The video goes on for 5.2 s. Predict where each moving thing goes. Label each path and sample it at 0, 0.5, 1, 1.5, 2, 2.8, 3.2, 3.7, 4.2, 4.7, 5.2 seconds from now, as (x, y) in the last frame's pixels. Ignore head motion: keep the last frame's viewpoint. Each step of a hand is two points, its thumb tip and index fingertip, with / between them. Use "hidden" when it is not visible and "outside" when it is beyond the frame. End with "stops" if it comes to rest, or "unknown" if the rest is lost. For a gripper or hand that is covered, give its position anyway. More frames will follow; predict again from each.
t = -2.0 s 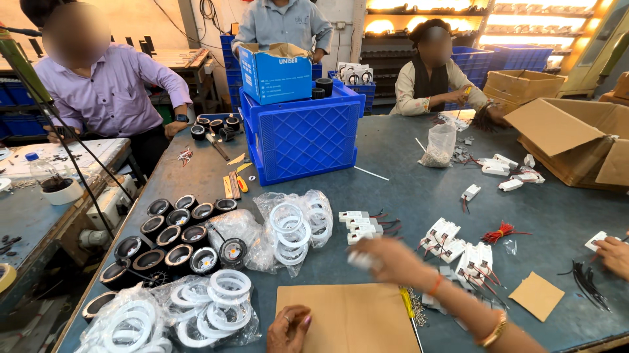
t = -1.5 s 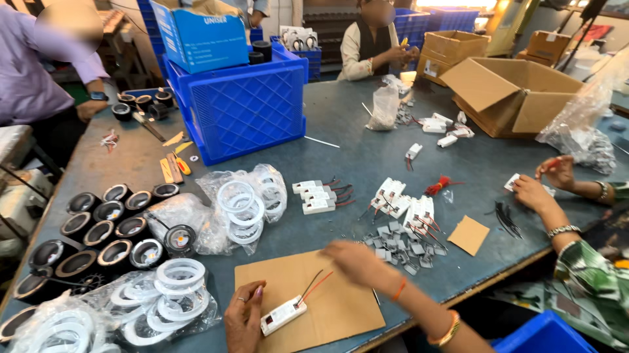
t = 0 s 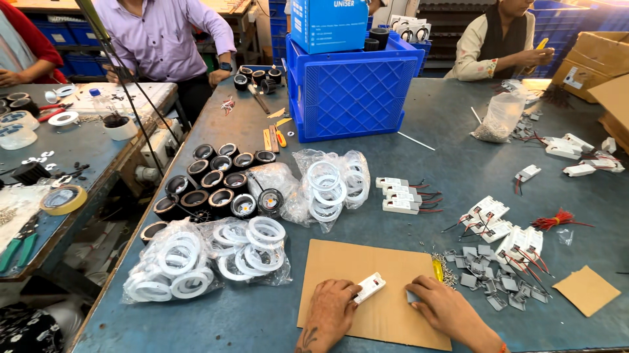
white LED driver with red and black wires: (368, 288) (358, 297) (359, 298) (355, 298) (352, 289) (355, 297) (358, 299) (353, 302) (355, 299) (370, 310) (363, 304)
small grey plastic cover: (413, 295) (361, 296) (358, 294) (354, 297) (350, 289) (354, 297) (357, 300) (351, 302) (357, 302) (361, 315) (351, 312)
left hand: (355, 306)/(358, 290) (342, 304)/(348, 295) (343, 307)/(347, 300) (338, 306)/(345, 299) (338, 298)/(343, 292) (339, 304)/(345, 298) (343, 305)/(350, 299) (343, 312)/(343, 304) (339, 311)/(342, 302) (355, 328)/(354, 290) (350, 329)/(350, 291)
right hand: (415, 306)/(406, 287) (367, 307)/(357, 290) (365, 305)/(354, 289) (359, 303)/(349, 293) (357, 296)/(351, 285) (361, 304)/(350, 291) (362, 305)/(355, 294) (359, 300)/(349, 296) (358, 314)/(350, 289) (358, 322)/(355, 300) (348, 324)/(349, 308)

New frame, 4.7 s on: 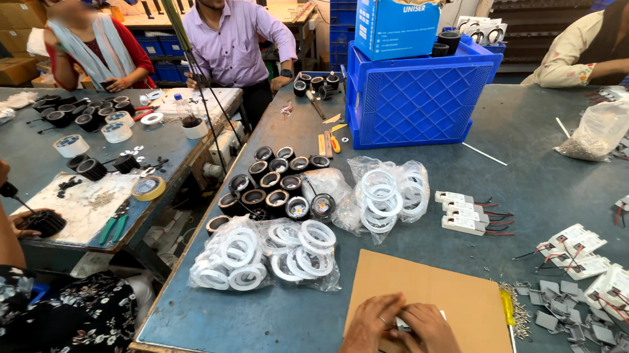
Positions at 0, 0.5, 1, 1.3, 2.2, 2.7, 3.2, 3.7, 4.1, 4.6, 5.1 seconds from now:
white LED driver with red and black wires: (413, 321) (406, 313) (415, 304) (384, 312) (457, 250) (455, 222) stops
white LED driver with red and black wires: hidden hidden (574, 240) (574, 240) (574, 240) (574, 240) (574, 240) (564, 236) (548, 204) (406, 287) (401, 300)
white LED driver with red and black wires: hidden hidden (555, 233) (555, 233) (555, 233) (555, 233) (555, 233) (551, 231) (532, 204) (395, 294) (416, 299)
small grey plastic cover: (403, 325) (393, 320) (413, 309) (387, 316) (448, 248) (471, 223) (469, 229) stops
left hand: (395, 337)/(396, 297) (390, 337)/(392, 299) (396, 339)/(340, 275) (391, 342)/(385, 293) (375, 307)/(378, 295) (375, 307)/(378, 302) (375, 302)/(377, 301) (389, 303)/(392, 298) (374, 306)/(377, 304) (382, 305)/(372, 276) (375, 301)/(374, 282)
right hand: (399, 332)/(397, 309) (388, 332)/(391, 316) (398, 310)/(405, 297) (367, 320)/(373, 310) (476, 227)/(471, 229) (472, 222)/(469, 223) (579, 212)/(587, 215) (551, 232)/(587, 231) (530, 219)/(555, 191) (401, 310)/(406, 268) (431, 305)/(393, 286)

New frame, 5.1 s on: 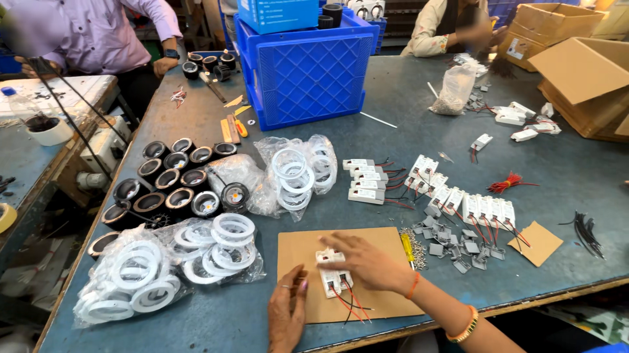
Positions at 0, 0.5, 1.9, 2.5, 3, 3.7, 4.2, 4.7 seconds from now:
white LED driver with red and black wires: (328, 276) (345, 275) (347, 278) (339, 288) (337, 287) (333, 285) (341, 292) (340, 296)
small grey plastic cover: hidden hidden (364, 282) (340, 287) (335, 288) (333, 284) (338, 292) (336, 301)
left hand: (304, 283)/(301, 266) (280, 290)/(276, 273) (316, 305)/(326, 290) (321, 302)/(326, 291) (317, 302)/(324, 290) (320, 300)/(323, 292) (323, 303)/(324, 298) (339, 324)/(331, 281)
right hand: (354, 273)/(318, 265) (401, 243)/(389, 230) (360, 294)/(356, 270) (344, 298)/(333, 280) (339, 298)/(325, 283) (337, 297)/(328, 285) (338, 307)/(328, 280) (336, 307)/(334, 287)

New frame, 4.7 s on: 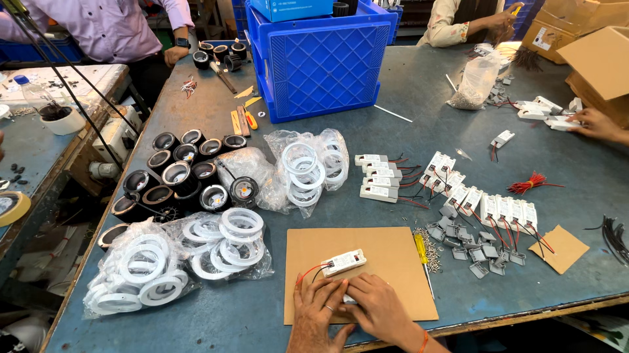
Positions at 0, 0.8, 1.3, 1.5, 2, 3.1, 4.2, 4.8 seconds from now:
white LED driver with red and black wires: (350, 298) (371, 277) (397, 277) (400, 268) (384, 214) (387, 207) stops
small grey plastic cover: (346, 303) hidden hidden hidden hidden (402, 205) stops
left hand: (348, 327)/(342, 282) (331, 306)/(306, 279) (325, 302)/(307, 279) (324, 300)/(306, 279) (319, 295)/(306, 281) (308, 291)/(301, 285) (324, 301)/(319, 298) (332, 302)/(332, 296)
right hand: (346, 310)/(344, 289) (366, 269)/(362, 265) (393, 255)/(384, 264) (396, 246)/(387, 254) (393, 195)/(389, 193) (416, 250)/(421, 238) (506, 218)/(499, 214) (459, 236)/(443, 224)

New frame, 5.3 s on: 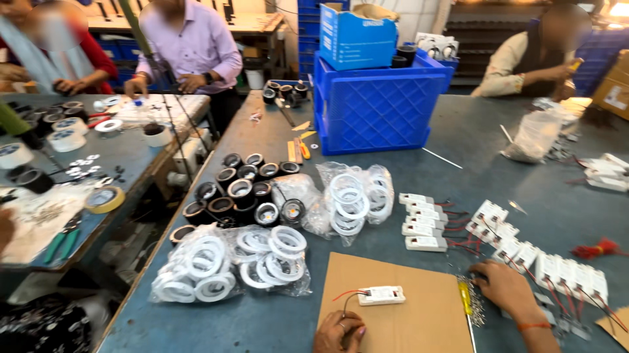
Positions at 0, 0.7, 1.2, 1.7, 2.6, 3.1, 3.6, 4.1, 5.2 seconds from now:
white LED driver with red and black wires: (381, 295) (381, 295) (381, 295) (378, 295) (381, 296) (381, 292) (368, 296) (364, 292) (361, 307)
small grey plastic cover: hidden hidden hidden hidden (412, 341) (395, 312) (366, 294) (361, 292) (362, 309)
left hand: (361, 329)/(359, 325) (366, 327)/(360, 324) (381, 319)/(381, 315) (352, 311)/(352, 294) (351, 305)/(356, 296) (351, 308)/(357, 294) (347, 311)/(356, 294) (344, 313)/(354, 293) (333, 311)/(336, 305)
right hand: (476, 281)/(471, 270) (488, 277)/(487, 264) (425, 324)/(414, 310) (420, 319)/(411, 302) (435, 340)/(422, 323) (400, 323)/(389, 303) (372, 304)/(361, 290) (366, 300)/(358, 290) (357, 319)/(360, 289)

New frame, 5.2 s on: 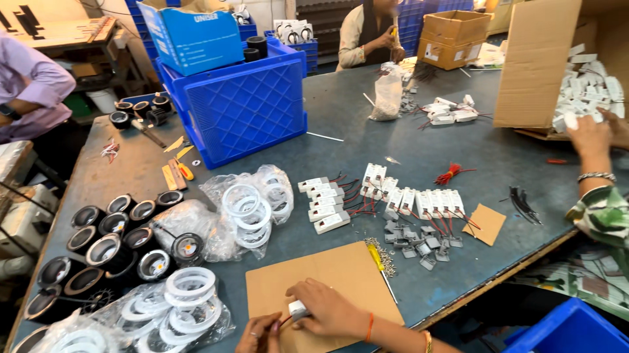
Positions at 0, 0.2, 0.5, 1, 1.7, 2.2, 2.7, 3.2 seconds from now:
white LED driver with red and black wires: (300, 309) (310, 305) (318, 300) (308, 318) (294, 325) (304, 322) (298, 306) (313, 285)
small grey plastic cover: (299, 314) (307, 310) (321, 303) (313, 321) (304, 325) (299, 314) (303, 298) (328, 270)
left hand: (275, 324)/(276, 316) (271, 317)/(250, 297) (305, 333)/(262, 291) (311, 332)/(301, 299) (306, 334)/(297, 301) (309, 334)/(287, 287) (305, 322)/(296, 302) (310, 326)/(287, 292)
right hand: (297, 328)/(291, 296) (302, 323)/(305, 302) (303, 312)/(305, 294) (294, 332)/(294, 319) (295, 333)/(288, 324) (297, 300)/(287, 307) (302, 311)/(292, 294) (334, 266)/(323, 269)

